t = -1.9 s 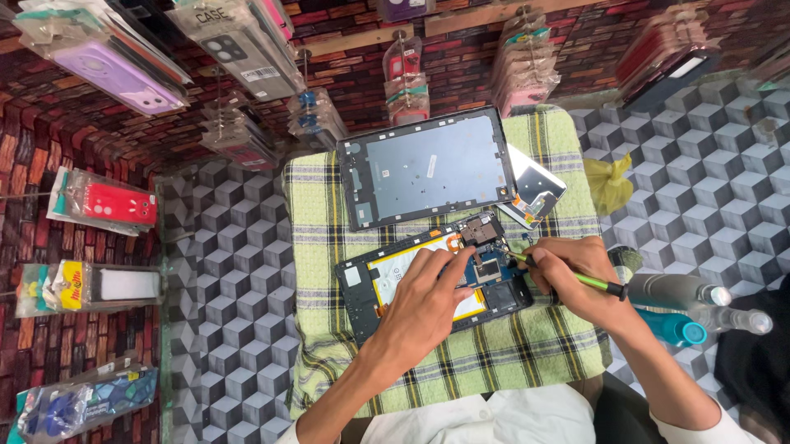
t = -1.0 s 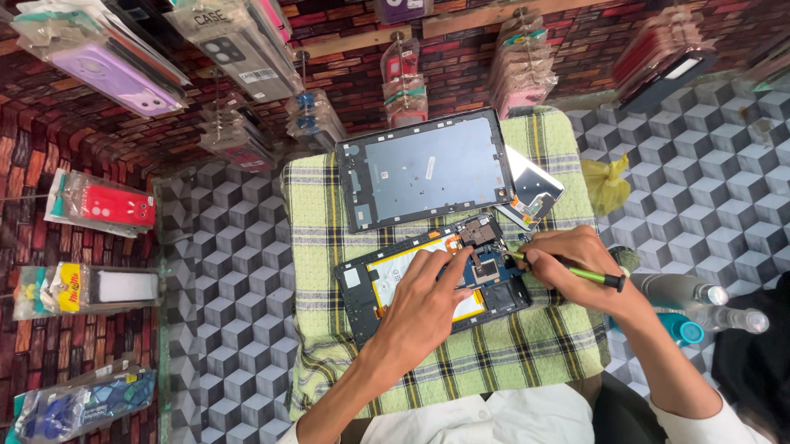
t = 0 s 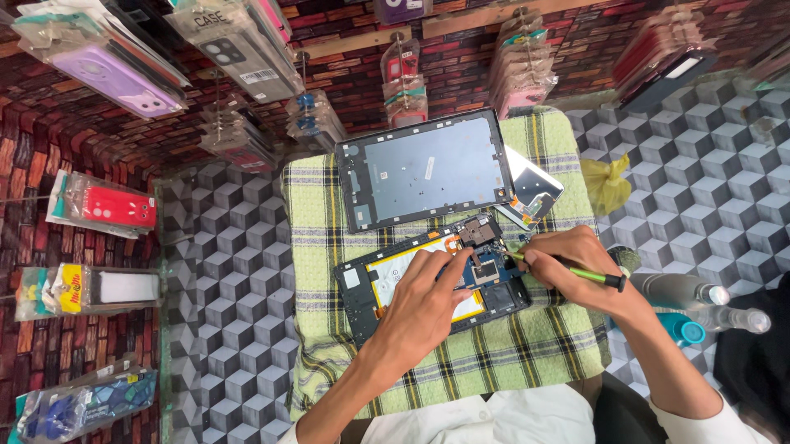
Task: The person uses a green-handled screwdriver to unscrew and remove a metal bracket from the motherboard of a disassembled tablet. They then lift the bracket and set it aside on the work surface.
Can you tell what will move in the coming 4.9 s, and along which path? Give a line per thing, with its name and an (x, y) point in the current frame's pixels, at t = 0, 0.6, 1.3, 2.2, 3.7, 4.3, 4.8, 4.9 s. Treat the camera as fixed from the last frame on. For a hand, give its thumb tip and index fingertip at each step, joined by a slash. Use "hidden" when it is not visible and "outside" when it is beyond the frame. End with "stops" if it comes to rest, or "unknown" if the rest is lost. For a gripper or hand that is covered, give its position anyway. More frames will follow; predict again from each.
left hand: (468, 293)/(467, 251) (467, 292)/(466, 250) (467, 292)/(467, 250) (468, 290)/(469, 268) (463, 283)/(466, 253) stops
right hand: (532, 256)/(534, 271) (536, 252)/(541, 271) (536, 255)/(530, 260) (537, 254)/(525, 252) (530, 257)/(523, 256) (524, 269)/(519, 253) (529, 256)/(530, 270) (530, 254)/(530, 268)

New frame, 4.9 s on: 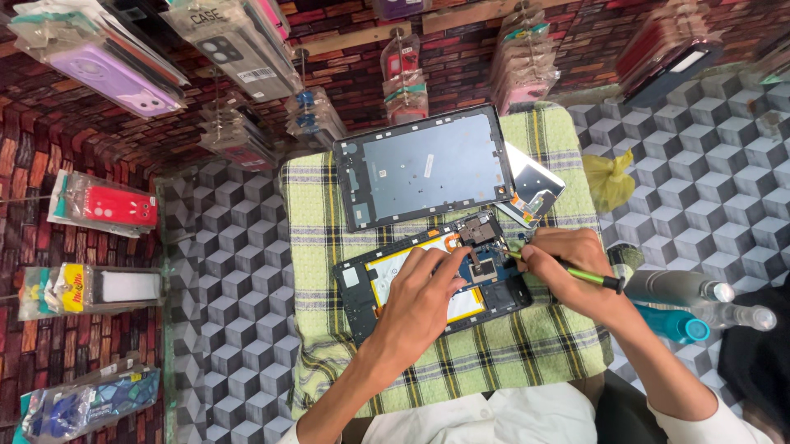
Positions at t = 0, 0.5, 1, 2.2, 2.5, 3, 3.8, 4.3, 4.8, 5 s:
green-handled screwdriver: (568, 270) (569, 256) (570, 246) (567, 251) (567, 251) (565, 257) (572, 254) (568, 243) (563, 218) (560, 212)
right hand: (531, 251)/(531, 265) (529, 246)/(536, 260) (533, 239)/(536, 259) (526, 244)/(538, 257) (524, 247)/(537, 258) (520, 250)/(534, 257) (528, 248)/(543, 261) (531, 257)/(529, 257) (524, 227)/(533, 248) (520, 223)/(533, 247)

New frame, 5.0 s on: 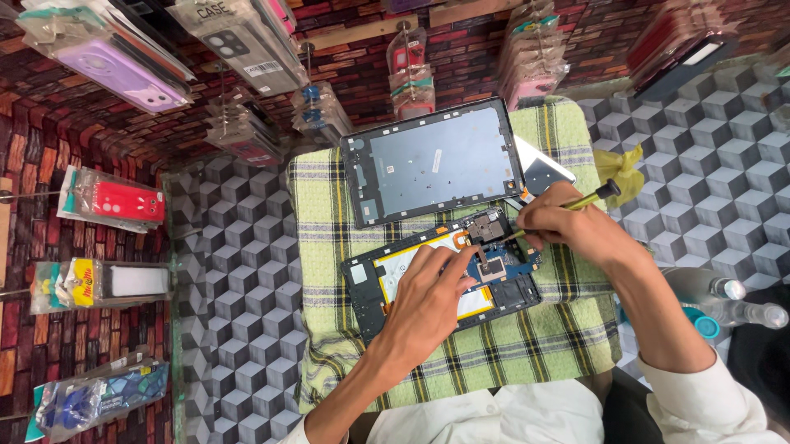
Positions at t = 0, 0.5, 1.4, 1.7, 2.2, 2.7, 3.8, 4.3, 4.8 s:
green-handled screwdriver: (568, 208) (571, 222) (566, 277) (573, 269) (575, 258) (572, 274) (568, 281) (567, 279) (549, 295)
right hand: (527, 219)/(540, 243) (528, 226)/(544, 247) (522, 260)/(533, 261) (529, 254)/(534, 254) (543, 262)/(538, 244) (540, 266)/(529, 251) (536, 269)/(526, 251) (533, 272)/(526, 258) (518, 279)/(512, 265)

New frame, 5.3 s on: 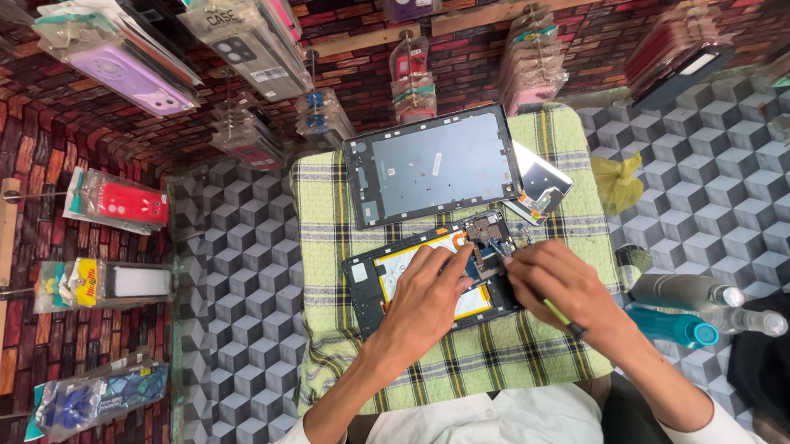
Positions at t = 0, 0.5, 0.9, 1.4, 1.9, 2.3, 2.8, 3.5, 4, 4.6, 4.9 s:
green-handled screwdriver: (547, 300) (550, 295) (550, 295) (555, 294) (554, 294) (552, 291) (563, 290) (562, 294) (556, 294) (548, 295) (551, 298)
right hand: (513, 276)/(513, 266) (513, 273)/(516, 260) (513, 275)/(516, 258) (515, 275)/(519, 261) (517, 274)/(518, 259) (515, 276)/(515, 255) (526, 266)/(524, 253) (524, 273)/(520, 261) stops

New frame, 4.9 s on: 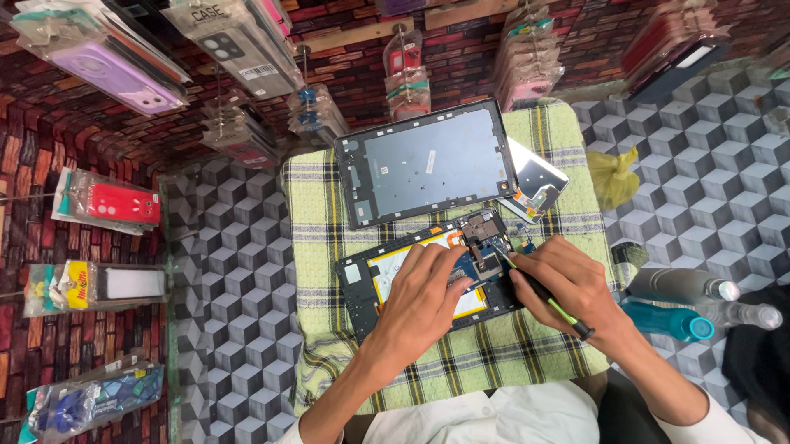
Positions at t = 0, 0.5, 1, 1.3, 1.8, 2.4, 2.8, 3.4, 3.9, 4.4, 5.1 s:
green-handled screwdriver: (549, 298) (547, 301) (542, 302) (539, 301) (536, 304) (532, 306) (533, 303) (547, 294) (554, 294) (562, 287) (576, 280)
right hand: (516, 271)/(514, 257) (516, 271)/(515, 259) (511, 273)/(510, 257) (508, 274)/(506, 255) (506, 273)/(506, 258) (501, 275)/(503, 260) (501, 275)/(501, 257) (513, 264)/(514, 251) (517, 267)/(513, 253) (524, 265)/(513, 257) (539, 259)/(522, 256)

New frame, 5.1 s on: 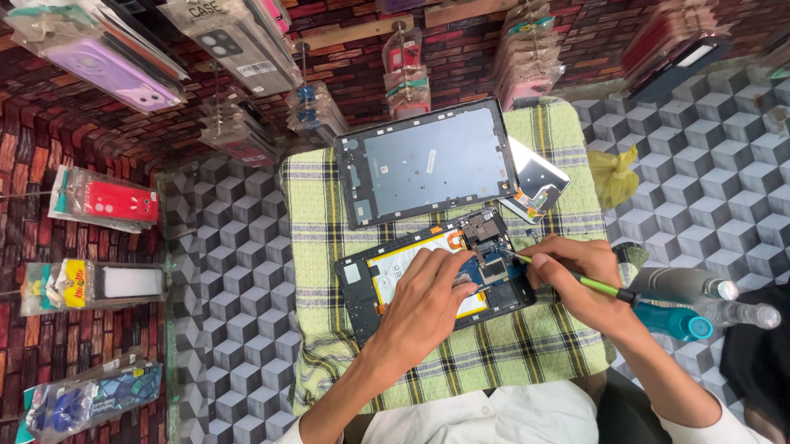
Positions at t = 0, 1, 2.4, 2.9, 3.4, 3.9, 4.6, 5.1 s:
right hand: (540, 258)/(523, 255) (537, 260)/(523, 258) (534, 259)/(520, 253) (534, 260)/(520, 255) (532, 252)/(518, 254) (523, 263)/(513, 252) (528, 256)/(514, 245) (523, 262)/(511, 245)

